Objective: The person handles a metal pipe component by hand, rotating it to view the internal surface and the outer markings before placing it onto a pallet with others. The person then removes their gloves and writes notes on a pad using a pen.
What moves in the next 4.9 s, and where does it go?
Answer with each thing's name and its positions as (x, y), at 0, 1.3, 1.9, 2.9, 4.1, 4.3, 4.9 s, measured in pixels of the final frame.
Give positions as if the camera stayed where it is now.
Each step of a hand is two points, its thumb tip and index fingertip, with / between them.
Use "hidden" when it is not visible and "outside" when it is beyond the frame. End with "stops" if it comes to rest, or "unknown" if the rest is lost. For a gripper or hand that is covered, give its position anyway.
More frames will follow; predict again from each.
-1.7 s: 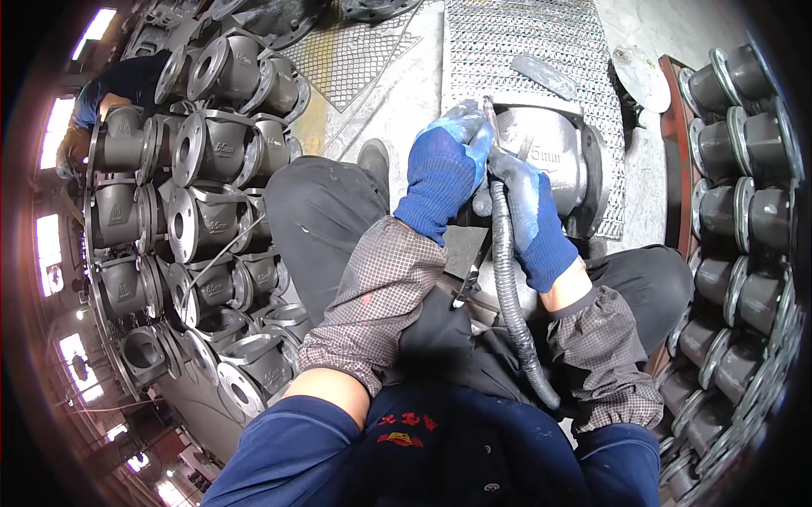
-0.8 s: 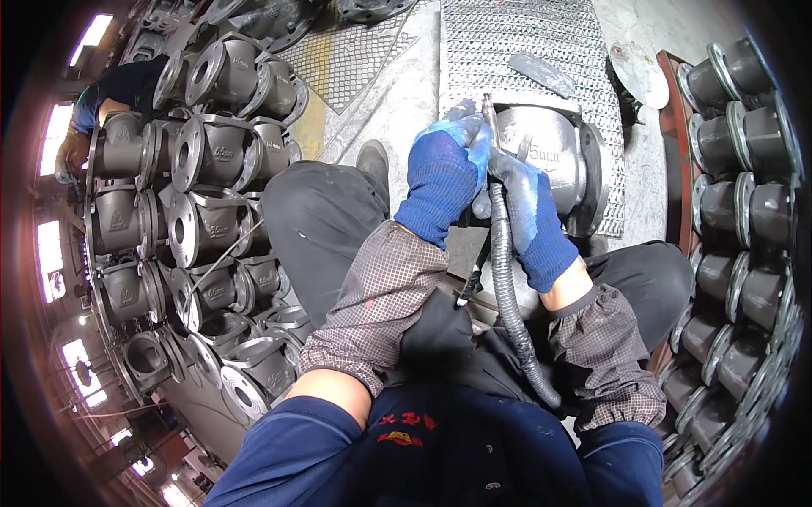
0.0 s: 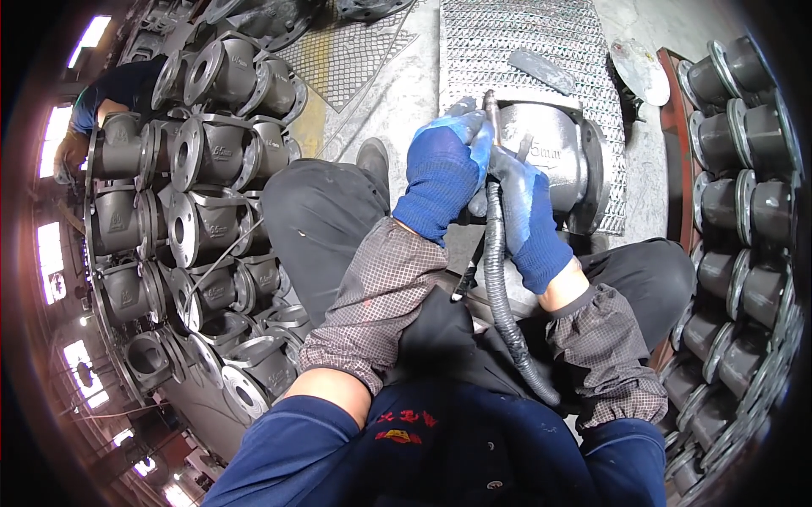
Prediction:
silver flanged valve casting: (547, 156) (547, 156) (547, 156) (528, 162) (501, 178) stops
air die grinder with ribbed hose: (494, 167) (501, 164) (504, 161) (593, 268) stops
long thin metal spatula: (481, 247) hidden hidden (586, 236) (575, 214) (575, 219) (650, 226)
left hand: (484, 128)/(480, 118) (490, 134)/(488, 125) (498, 167)/(521, 175) (453, 122)/(470, 125) (409, 128)/(438, 125) (417, 121)/(422, 115) (402, 137)/(400, 134)
right hand: (494, 151)/(479, 159) (499, 159)/(479, 166) (502, 202)/(491, 211) (602, 171)/(596, 155) (582, 170)/(576, 151) (592, 167)/(581, 151) (662, 204)/(644, 202)

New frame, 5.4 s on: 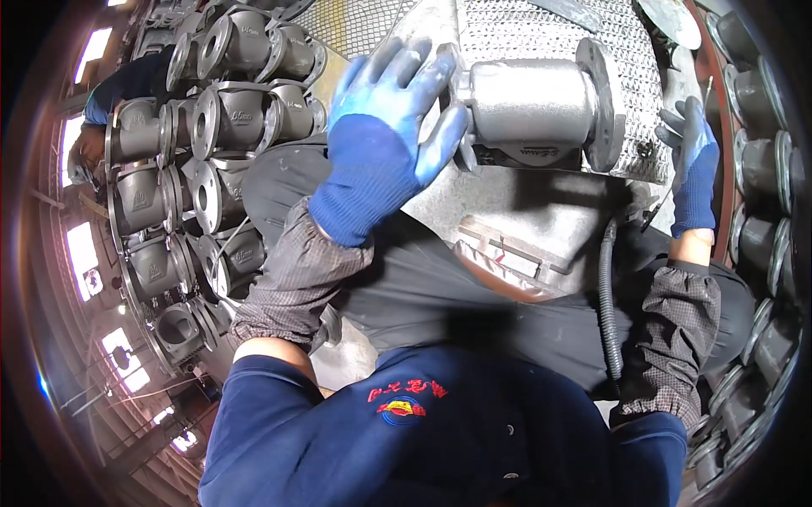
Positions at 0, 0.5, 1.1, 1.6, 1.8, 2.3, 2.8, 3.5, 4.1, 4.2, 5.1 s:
silver flanged valve casting: (533, 106) (533, 106) (531, 127) (529, 131) (527, 123) (527, 129) (526, 129) (525, 124) (527, 124) (532, 122) (513, 133)
long thin metal spatula: (683, 165) (690, 171) (624, 170) (670, 171) (544, 244) (497, 228) (494, 227) (496, 220) (495, 222) (494, 216) (685, 94)
left hand: (458, 112)/(454, 92) (390, 91)/(406, 85) (425, 55)/(459, 57) (436, 56)/(461, 56) (428, 56)/(462, 53) (420, 65)/(447, 57) (425, 63)/(457, 56) (424, 62)/(451, 55) (428, 66)/(461, 64) (438, 61)/(459, 55) (423, 99)/(436, 78)
right hand: (689, 100)/(677, 102) (710, 112)/(677, 83) (626, 100)/(628, 70) (674, 96)/(663, 63) (539, 242)/(518, 204) (486, 191)/(475, 159) (478, 188)/(467, 155) (474, 178)/(469, 142) (478, 173)/(477, 135) (467, 172)/(464, 138) (683, 65)/(681, 56)

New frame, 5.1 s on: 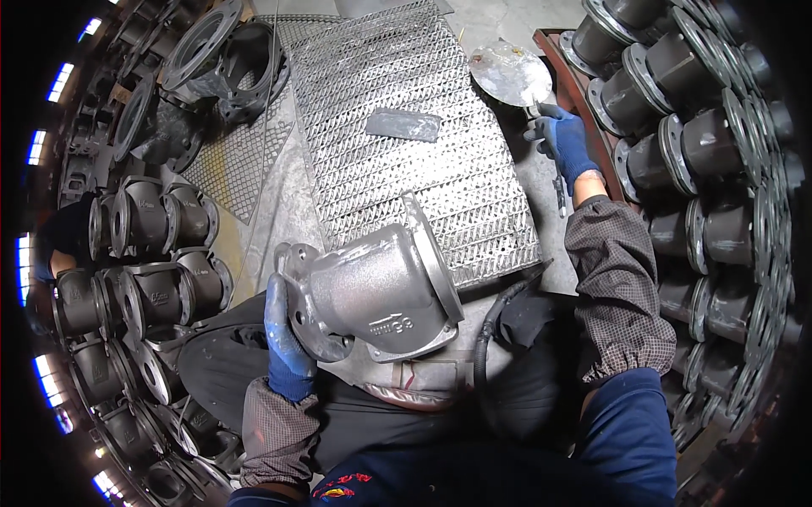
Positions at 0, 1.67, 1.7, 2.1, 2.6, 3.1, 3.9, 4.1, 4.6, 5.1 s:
silver flanged valve casting: (372, 292) (378, 286) (377, 286) (377, 282) (378, 282) (377, 283) (375, 282) (375, 283) (372, 251) (378, 256)
long thin metal spatula: (548, 150) (369, 379) (368, 376) (370, 389) (364, 374) (369, 389) (364, 379) (364, 379) (476, 308) (475, 294)
left hand: (284, 294)/(294, 261) (275, 263)/(296, 237) (274, 263)/(296, 237) (272, 259)/(298, 234) (274, 256)/(303, 242) (276, 261)/(301, 245) (269, 251)/(299, 234) (272, 252)/(301, 242) (288, 177)/(310, 190) (331, 285)/(316, 285)
right hand: (539, 121)/(536, 109) (343, 349)/(334, 319) (342, 347)/(334, 316) (341, 369)/(326, 339) (333, 341)/(323, 312) (337, 364)/(324, 333) (332, 344)/(323, 313) (332, 350)/(320, 322) (469, 242)/(473, 195) (471, 232)/(473, 197)

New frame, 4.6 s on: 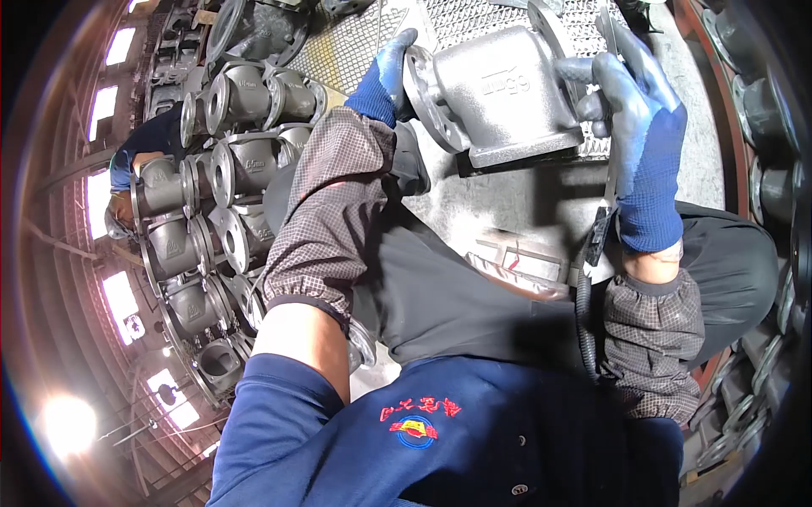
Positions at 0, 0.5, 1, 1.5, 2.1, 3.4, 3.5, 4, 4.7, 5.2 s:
silver flanged valve casting: (501, 95) (511, 89) (498, 77) (499, 80) (499, 80) (499, 80) (499, 80) (511, 103) (511, 124) (532, 129)
long thin metal spatula: (615, 146) (612, 142) (538, 166) (517, 159) (536, 148) (650, 106) (643, 111) (604, 136) (611, 149) (627, 176)
left hand: (412, 30)/(434, 46) (456, 113)/(438, 118) (453, 143)/(447, 121) (458, 210)/(451, 209) (438, 205)/(433, 200) (371, 59)/(395, 72) (386, 50)/(427, 64) (401, 45)/(444, 45) (390, 91)/(427, 66) (432, 76)/(443, 58)
right hand: (611, 61)/(609, 29) (610, 68)/(608, 45) (514, 120)/(505, 87) (486, 134)/(483, 106) (500, 118)/(481, 93) (643, 52)/(629, 26) (641, 44)/(630, 24) (603, 67)/(602, 49) (609, 91)/(608, 71) (636, 86)/(618, 76)

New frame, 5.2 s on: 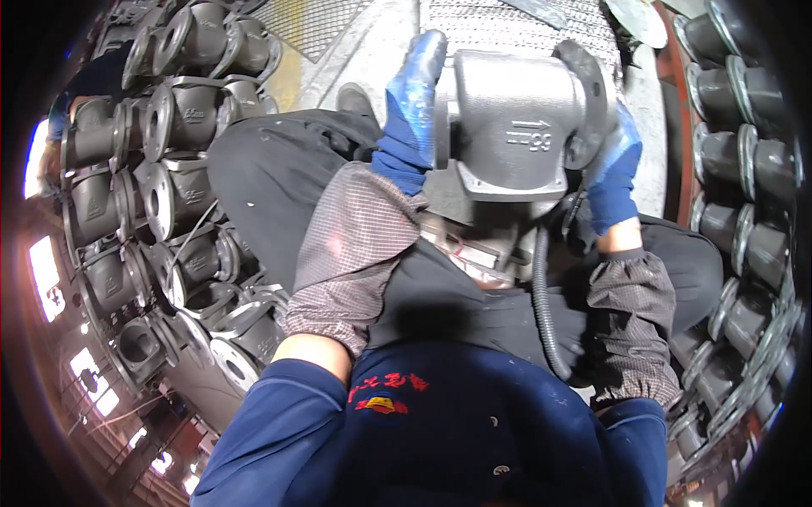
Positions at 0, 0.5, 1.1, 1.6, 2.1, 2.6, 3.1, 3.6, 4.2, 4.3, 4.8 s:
silver flanged valve casting: (518, 123) (511, 131) (510, 122) (486, 102) (519, 92) (577, 81) (540, 77) (498, 78) (499, 84) (508, 91) (505, 83)
long thin metal spatula: (587, 184) (571, 189) (575, 164) (566, 132) (654, 123) (687, 150) (645, 110) (607, 98) (602, 105) (604, 111) (649, 140)
left hand: (430, 47)/(441, 33) (465, 83)/(469, 33) (462, 81)/(466, 44) (399, 23)/(413, 31) outside (570, 167)/(623, 129) outside (416, 4)/(449, 17) (426, 9)/(423, 7) (445, 6)/(439, 0) (479, 3)/outside
right hand: (617, 108)/(601, 94) (596, 111)/(577, 97) (584, 95)/(566, 86) (579, 74)/(559, 64) (689, 91)/(668, 65) (708, 107)/(682, 73) (641, 69)/(616, 68) (603, 42)/(577, 54) (587, 111)/(581, 69) (590, 122)/(581, 73) (640, 93)/(619, 81)

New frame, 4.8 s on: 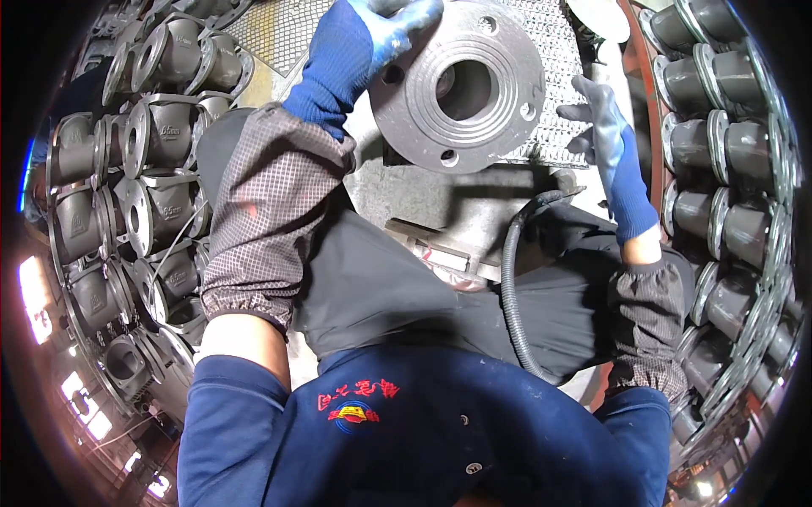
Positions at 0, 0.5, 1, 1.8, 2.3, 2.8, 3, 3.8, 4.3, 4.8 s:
silver flanged valve casting: (459, 89) (430, 54) stops
long thin metal spatula: (609, 133) (593, 127) (594, 122) (600, 135) (596, 133) (615, 115) (606, 122) (595, 121) (592, 139) (605, 122)
left hand: (433, 13)/(405, 3) (384, 2)/outside (385, 3)/outside (391, 3)/(397, 3) stops
right hand: (596, 88)/(577, 79) (574, 116)/(555, 76) (583, 110)/(553, 70) (577, 103)/(532, 70) (577, 105)/(531, 71) (578, 83)/(546, 62) (570, 99)/(542, 74) (570, 94)/(537, 64) (556, 104)/(529, 79) (572, 105)/(545, 78)

